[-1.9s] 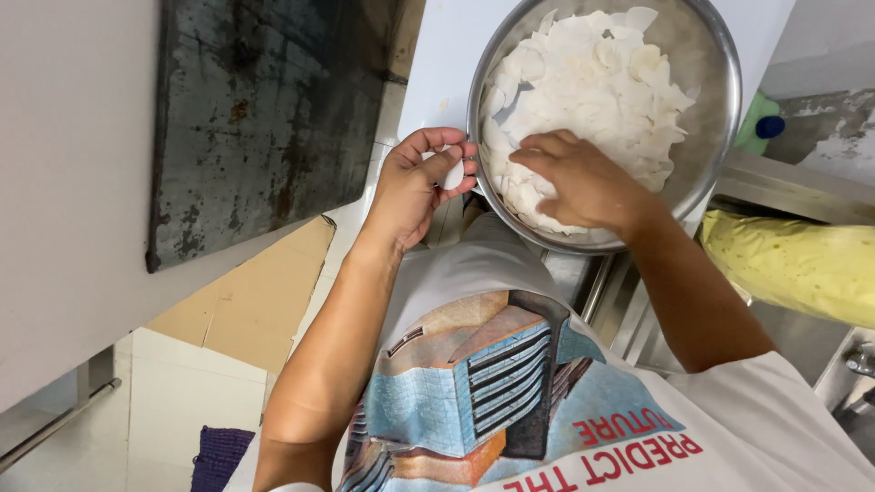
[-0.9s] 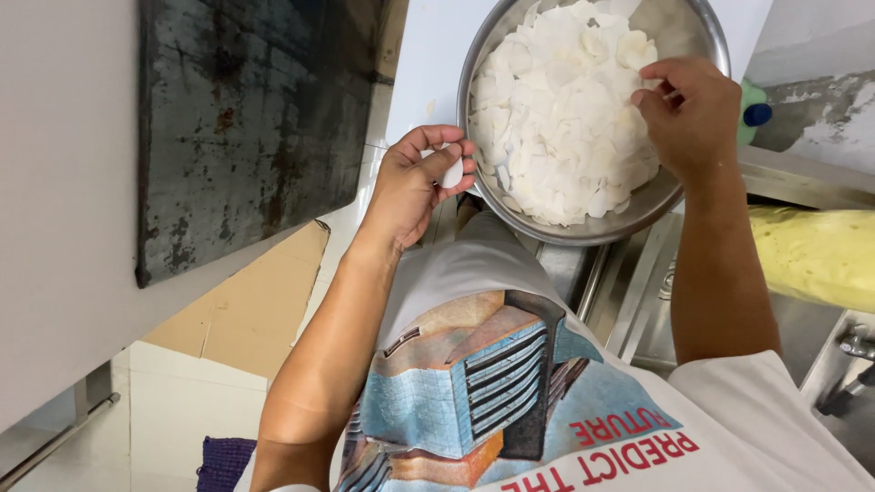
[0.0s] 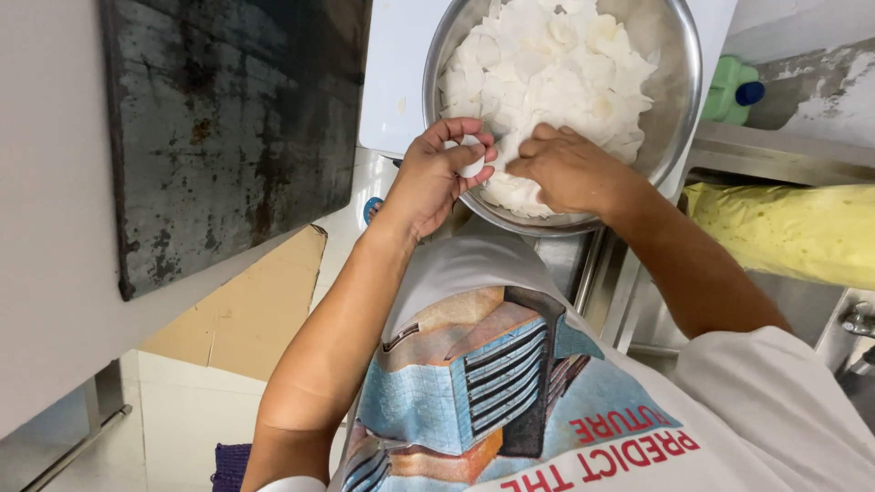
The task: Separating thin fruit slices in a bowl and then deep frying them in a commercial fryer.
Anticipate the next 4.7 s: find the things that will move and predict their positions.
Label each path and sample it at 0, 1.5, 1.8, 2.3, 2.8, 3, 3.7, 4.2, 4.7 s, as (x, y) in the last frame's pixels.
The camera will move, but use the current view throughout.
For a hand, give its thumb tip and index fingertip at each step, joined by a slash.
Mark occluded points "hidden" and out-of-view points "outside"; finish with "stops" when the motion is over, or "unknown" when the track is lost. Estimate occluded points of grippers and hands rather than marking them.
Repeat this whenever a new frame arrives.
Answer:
small stack of white fruit slices: (470, 159) (485, 155) (463, 155) (440, 146) (425, 156) (425, 158) (429, 158) (458, 148) (446, 145)
left hand: (480, 146)/(481, 126) (487, 119)/(496, 125) (468, 123)/(469, 125) (432, 104)/(446, 106) (425, 116)/(434, 115) (424, 118)/(433, 116) (434, 123)/(442, 121) (466, 115)/(471, 121) (458, 116)/(458, 121)
right hand: (541, 199)/(520, 179) (543, 111)/(516, 95) (533, 101)/(523, 98) (490, 188)/(471, 169) (511, 171)/(495, 159) (497, 174)/(490, 169) (519, 141)/(511, 132) (565, 130)/(568, 81) (578, 89)/(581, 66)

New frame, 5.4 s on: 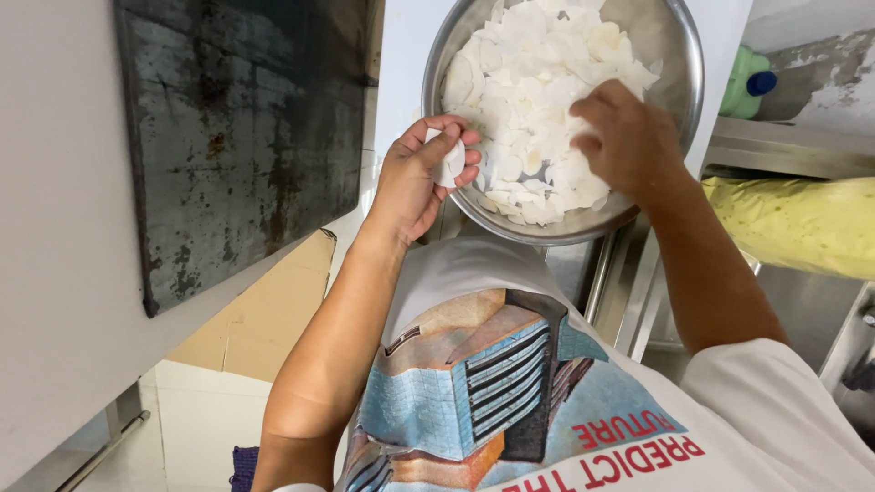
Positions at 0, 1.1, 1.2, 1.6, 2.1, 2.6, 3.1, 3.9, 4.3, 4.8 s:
small stack of white fruit slices: (448, 159) (431, 173) (428, 175) (471, 189) (454, 190) (445, 188) stops
left hand: (457, 127)/(460, 128) (439, 145)/(443, 139) (436, 143)/(441, 139) (476, 147)/(489, 154) (463, 156)/(468, 160) (453, 160)/(460, 159) (463, 155)/(467, 153) stops
right hand: (577, 139)/(573, 104) (461, 90)/(470, 85) (478, 90)/(482, 84) (555, 31)/(560, 34) (568, 59)/(565, 52) (532, 46)/(528, 31) (571, 118)/(557, 54) (529, 147)/(528, 110) (557, 130)/(552, 85) (557, 196)/(522, 150)

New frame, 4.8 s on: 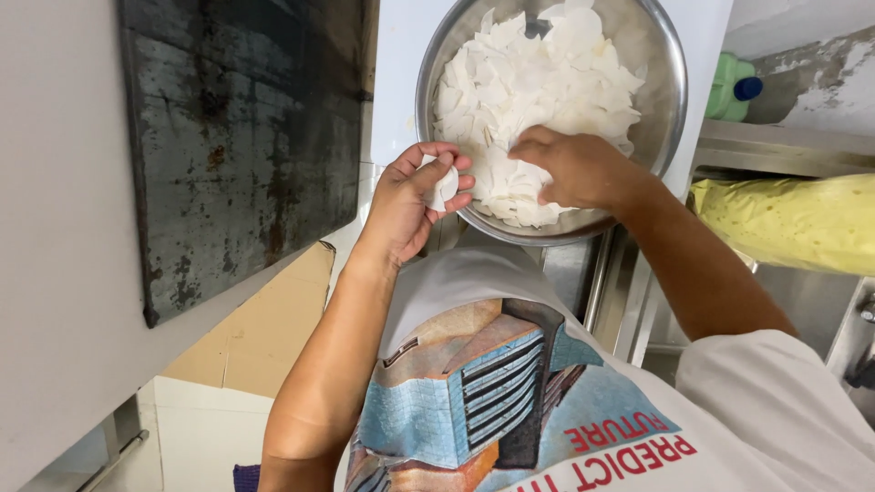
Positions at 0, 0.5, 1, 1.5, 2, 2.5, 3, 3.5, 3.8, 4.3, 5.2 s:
small stack of white fruit slices: (442, 184) (443, 183) (439, 183) (448, 183) (468, 172) (469, 179) (449, 177) (452, 172) (444, 173) (479, 142) (461, 210)
left hand: (449, 154)/(454, 151) (451, 155)/(455, 153) (446, 156)/(452, 153) (460, 156)/(464, 154) (473, 140)/(484, 143) (483, 155)/(486, 150) (458, 151)/(463, 143) (461, 146)/(466, 138) (455, 147)/(460, 139) (484, 124)/(475, 124) (466, 193)/(469, 183)
right hand: (549, 196)/(514, 152) (575, 118)/(581, 87) (620, 101)/(627, 87) (576, 96)/(585, 100) (550, 121)/(549, 121) (595, 89)/(604, 75) (584, 120)/(580, 111) (508, 178)/(503, 154) (532, 147)/(526, 137) (573, 128)/(574, 118) (583, 181)/(586, 186)

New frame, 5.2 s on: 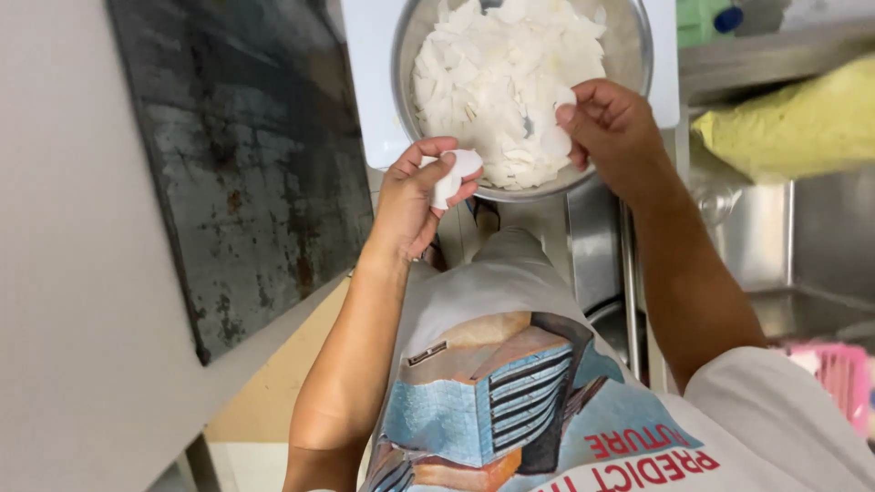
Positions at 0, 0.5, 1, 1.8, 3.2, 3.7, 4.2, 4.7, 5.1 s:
small stack of white fruit slices: (454, 175) (625, 291) (817, 488) hidden hidden hidden hidden hidden hidden
left hand: (454, 156)/(455, 148) (631, 263)/(633, 267) outside/(871, 481) (421, 403)/(412, 411) outside outside unknown
right hand: (560, 114)/(565, 118) (660, 293)/(665, 280) (822, 483)/(806, 459) (763, 437)/(774, 432) (443, 362)/(450, 358) (344, 421)/(348, 411) (299, 396)/(295, 387) (137, 433)/(143, 426) (189, 468)/(203, 456)

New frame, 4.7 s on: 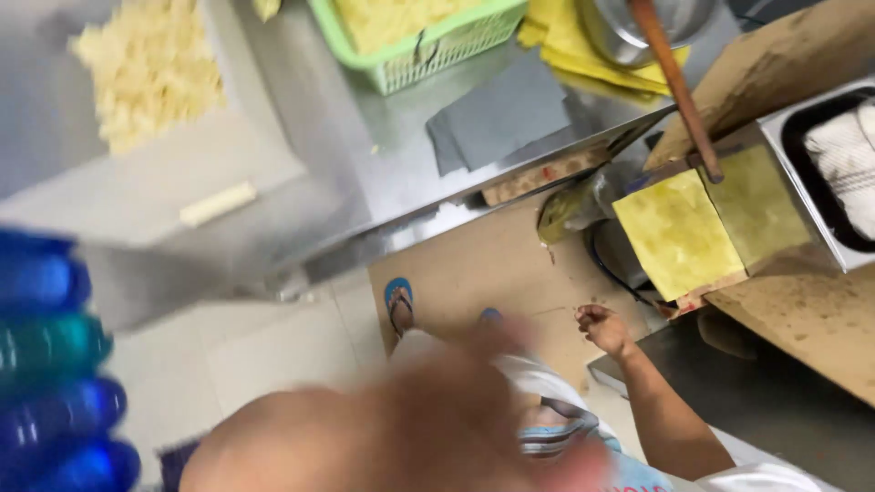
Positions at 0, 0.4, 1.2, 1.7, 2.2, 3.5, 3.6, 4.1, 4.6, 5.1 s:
wire fryer basket with slices: (846, 161) (846, 161) (846, 161) outside outside outside outside outside outside outside
left hand: (130, 445)/(41, 464) (431, 152)/(444, 130) (481, 156)/(467, 129) (458, 149)/(451, 136) (474, 144)/(460, 145) unknown
right hand: (576, 315)/(578, 316) (534, 364)/(539, 368) (731, 265)/(711, 274) outside outside unknown

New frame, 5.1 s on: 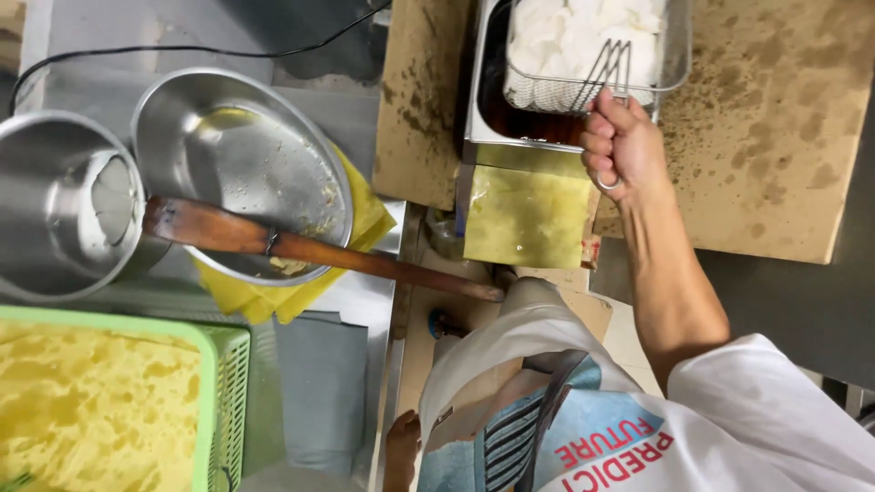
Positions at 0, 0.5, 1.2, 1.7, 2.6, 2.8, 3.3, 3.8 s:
wire fryer basket with slices: (592, 49) (559, 82) (555, 110) (569, 98) (569, 98) (569, 98) (569, 98) (592, 91)
long wooden paddle: (304, 249) (304, 249) (304, 249) (304, 249) (261, 270) stops
left hand: (424, 423)/(421, 426) (419, 419)/(416, 406) (467, 349)/(459, 327) (530, 334)/(522, 313) (405, 348)/(386, 348) (383, 354)/(322, 360) (556, 200)/(541, 197) (554, 213)/(564, 226)
right hand: (601, 94)/(602, 109) (562, 158)/(549, 168) (571, 230)/(559, 228) (578, 273)/(574, 271) (676, 353)/(667, 347) (658, 359)/(653, 353) (665, 383)/(663, 384) (618, 454)/(613, 454)

